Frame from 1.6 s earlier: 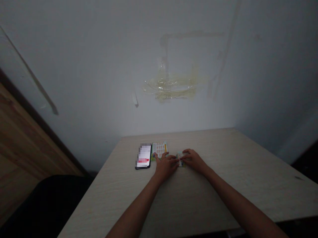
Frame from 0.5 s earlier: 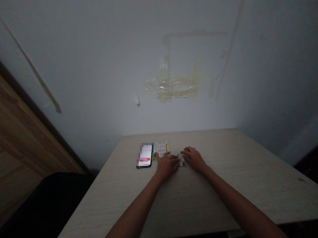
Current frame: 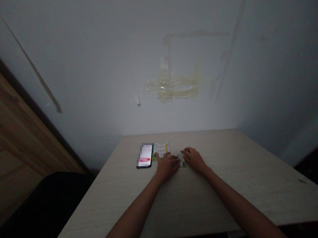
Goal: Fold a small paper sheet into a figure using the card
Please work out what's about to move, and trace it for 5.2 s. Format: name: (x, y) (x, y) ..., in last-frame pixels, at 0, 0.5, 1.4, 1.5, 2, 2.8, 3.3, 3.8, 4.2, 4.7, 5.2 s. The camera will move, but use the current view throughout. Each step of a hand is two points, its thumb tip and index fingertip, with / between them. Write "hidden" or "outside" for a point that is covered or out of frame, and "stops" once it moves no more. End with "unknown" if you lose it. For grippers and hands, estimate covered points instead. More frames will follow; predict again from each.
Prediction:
left hand: (179, 165)/(181, 161) (179, 164)/(180, 162) (176, 163)/(175, 160) (175, 162)/(174, 160) (175, 163)/(174, 160) (174, 162)/(174, 160) (173, 160)/(174, 160) (172, 159)/(174, 158) (173, 163)/(175, 162) (177, 162)/(175, 161) (181, 166)/(176, 159)
right hand: (184, 156)/(181, 152) (185, 158)/(182, 153) (185, 158)/(184, 156) (185, 158)/(184, 157) (184, 159)/(184, 157) (185, 159)/(184, 158) (185, 158)/(185, 157) (186, 156)/(185, 156) (186, 160)/(185, 161) stops

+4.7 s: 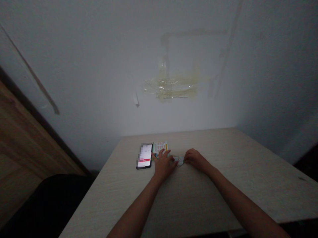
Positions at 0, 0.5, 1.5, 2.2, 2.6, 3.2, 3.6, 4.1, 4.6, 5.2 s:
left hand: (177, 162)/(175, 161) (181, 165)/(176, 159) (181, 166)/(177, 160) (180, 165)/(180, 161) (180, 165)/(180, 163) (179, 166)/(179, 164) (180, 165)/(182, 160) stops

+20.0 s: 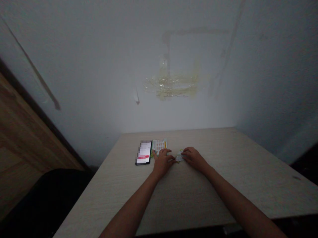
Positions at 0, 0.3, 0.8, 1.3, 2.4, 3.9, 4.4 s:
right hand: (184, 157)/(181, 155) (182, 161)/(180, 155) (182, 159)/(179, 157) (180, 160)/(178, 157) (182, 163)/(177, 161) (182, 158)/(180, 158) (183, 158)/(179, 158)

